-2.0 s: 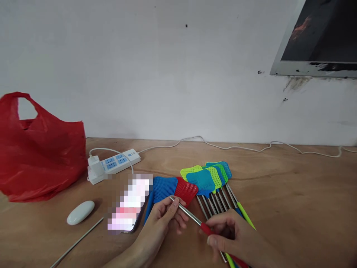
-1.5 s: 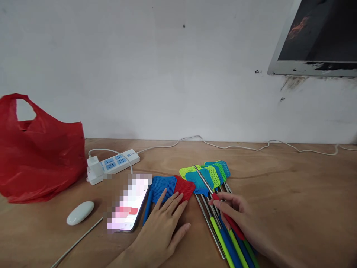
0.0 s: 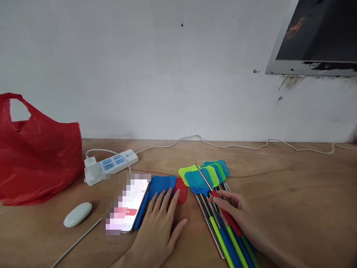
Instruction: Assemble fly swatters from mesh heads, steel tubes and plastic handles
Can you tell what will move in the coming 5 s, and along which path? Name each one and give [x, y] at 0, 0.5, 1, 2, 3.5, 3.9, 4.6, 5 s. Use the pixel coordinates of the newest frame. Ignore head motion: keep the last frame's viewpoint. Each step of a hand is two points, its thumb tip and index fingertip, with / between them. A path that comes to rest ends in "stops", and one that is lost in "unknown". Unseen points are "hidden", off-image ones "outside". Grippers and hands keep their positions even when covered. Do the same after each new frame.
red plastic handle: [226, 214] [222, 212] [202, 211] [184, 221] [148, 204] [146, 213] stops
steel tube: [206, 179] [221, 179] [227, 192] [221, 198] [215, 208] [210, 206] [238, 223] [241, 225]
left hand: [184, 219]/[181, 192] [180, 216]/[182, 194] [185, 218]/[188, 216] [185, 211]/[180, 236] [178, 208]/[180, 215] [190, 230]/[188, 232] [187, 230]/[187, 234] [187, 231]/[186, 235]
right hand: [212, 194]/[208, 201] [218, 190]/[213, 189] [218, 194]/[219, 194] [223, 193]/[227, 193] [227, 184]/[219, 191] [223, 191]/[215, 197] [232, 178]/[244, 204] [239, 184]/[249, 209]

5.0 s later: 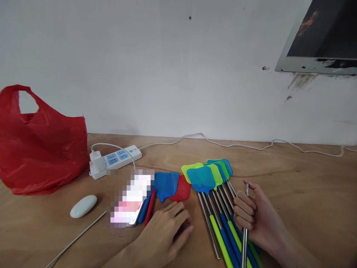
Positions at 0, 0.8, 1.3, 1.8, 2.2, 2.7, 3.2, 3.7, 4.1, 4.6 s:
steel tube: [245, 225] [230, 218] [192, 226] [193, 225] [192, 227] [195, 227] stops
blue mesh head: [201, 177] [201, 177] [201, 177] [201, 177] [201, 177] [208, 166] [206, 164] [219, 165] [239, 169] [250, 173]
blue plastic handle: [231, 240] [231, 240] [231, 240] [231, 240] [241, 255] [241, 243] [267, 240] [270, 245] [216, 234] [201, 221]
steel tube: hidden hidden hidden hidden [214, 204] [220, 198] [230, 195] [241, 204] [228, 196] [217, 200]
left hand: [190, 228]/[189, 231] [188, 224]/[189, 229] [188, 223]/[189, 228] [186, 229]/[207, 220] [185, 234]/[207, 222] [188, 230]/[205, 218] [189, 231]/[204, 220] [188, 228]/[204, 221] [190, 223]/[202, 220] [196, 228]/[196, 225]
right hand: [244, 183]/[253, 209] [229, 184]/[219, 195] [214, 203]/[208, 199] [217, 213]/[207, 204] [217, 208]/[209, 200] [218, 201]/[214, 194] [226, 192]/[218, 182] [228, 182]/[230, 194] [232, 182]/[231, 186] [225, 192]/[220, 191]

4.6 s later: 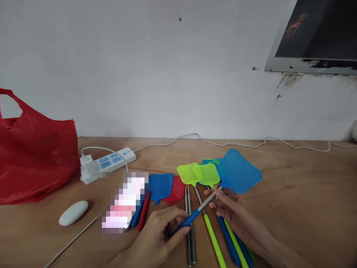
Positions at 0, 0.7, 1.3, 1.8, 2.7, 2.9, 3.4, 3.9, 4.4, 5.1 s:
blue mesh head: [239, 171] [243, 174] [243, 177] [243, 178] [259, 184] [294, 173] [253, 167] [241, 165] [237, 164] [189, 186]
blue plastic handle: [185, 223] [188, 228] [189, 228] [188, 227] [187, 221] [182, 223] [164, 208] [149, 216] [153, 203] hidden
steel tube: [209, 199] [212, 204] [213, 204] [213, 204] [215, 205] [234, 191] [216, 203] [213, 213] [215, 215] [236, 235]
left hand: [190, 228]/[190, 226] [191, 234]/[187, 236] [192, 235]/[187, 236] [193, 232]/[188, 232] [187, 221]/[171, 246] [186, 219]/[170, 246] [170, 205]/[160, 220] [155, 196]/[149, 197] [152, 198]/[154, 195] [168, 191]/[171, 188]
right hand: [216, 192]/[213, 190] [215, 196]/[214, 200] [217, 194]/[214, 198] [219, 193]/[217, 198] [219, 197]/[215, 202] [242, 184]/[240, 192] [222, 187]/[220, 197] [215, 191]/[213, 202] [215, 192]/[213, 204] [209, 206]/[220, 228]

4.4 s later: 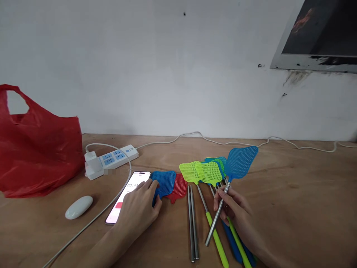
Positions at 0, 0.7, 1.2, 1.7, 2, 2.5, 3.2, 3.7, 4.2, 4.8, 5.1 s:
blue mesh head: [240, 162] [192, 184] [188, 186] [170, 182] [171, 189] [171, 187] [173, 185] stops
steel tube: [218, 213] [239, 232] [239, 236] [242, 230] [243, 231] [242, 232] [217, 217] [200, 201] [197, 203] [197, 204] [203, 200]
left hand: [155, 195]/[157, 192] [171, 188]/[174, 185] [174, 188]/[170, 207] [166, 180]/[161, 194] [156, 176]/[154, 167] [176, 207]/[178, 194] [173, 203]/[178, 192] [184, 210]/[184, 213] [180, 208]/[180, 213] [180, 211]/[178, 222] [178, 210]/[176, 222]
right hand: [218, 190]/[216, 202] [212, 204]/[223, 225] [211, 206]/[226, 232] [215, 192]/[230, 218] [216, 192]/[230, 218] [216, 194]/[228, 220] [224, 183]/[221, 197] [216, 191]/[207, 195] [210, 202]/[208, 198] [216, 194]/[214, 196] [232, 184]/[231, 185]

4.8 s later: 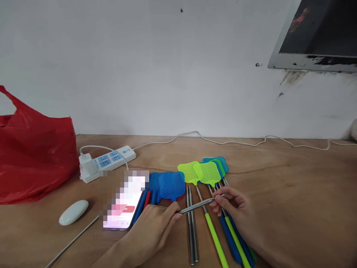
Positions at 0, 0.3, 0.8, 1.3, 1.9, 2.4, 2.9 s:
steel tube: [195, 206] [201, 202] [195, 198] [186, 204] [183, 209] [181, 221] [194, 231]
left hand: [178, 214]/[177, 225] [177, 213]/[175, 225] [174, 209]/[172, 217] [174, 212]/[175, 219] [182, 214]/[176, 225] [182, 216]/[171, 231] [182, 232]/[188, 239]
right hand: [214, 196]/[213, 198] [231, 185]/[229, 186] [227, 184]/[227, 181] [216, 196]/[207, 190] [216, 196]/[207, 191] [215, 200]/[208, 206] [212, 200]/[206, 206]

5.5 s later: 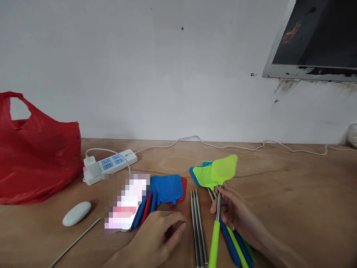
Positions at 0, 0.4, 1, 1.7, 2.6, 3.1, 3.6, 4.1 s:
lime green mesh head: [224, 169] [240, 178] [225, 185] [230, 183] [210, 200] [202, 195] [194, 202] [171, 211]
steel tube with lime green handle: [216, 230] [192, 220] [187, 223] [187, 226] [180, 220] [179, 220] [179, 221] [181, 222]
left hand: [186, 226]/[186, 237] [190, 223]/[181, 236] [191, 226]/[182, 239] [189, 223]/[179, 251] [187, 222]/[181, 238] [187, 219]/[181, 237] [188, 219]/[185, 235] [190, 221]/[181, 241]
right hand: [216, 187]/[214, 194] [220, 186]/[207, 191] [213, 192]/[212, 198] [221, 185]/[223, 194] [215, 189]/[216, 189] [211, 194]/[211, 195] [207, 199]/[212, 200] [210, 197]/[203, 190]

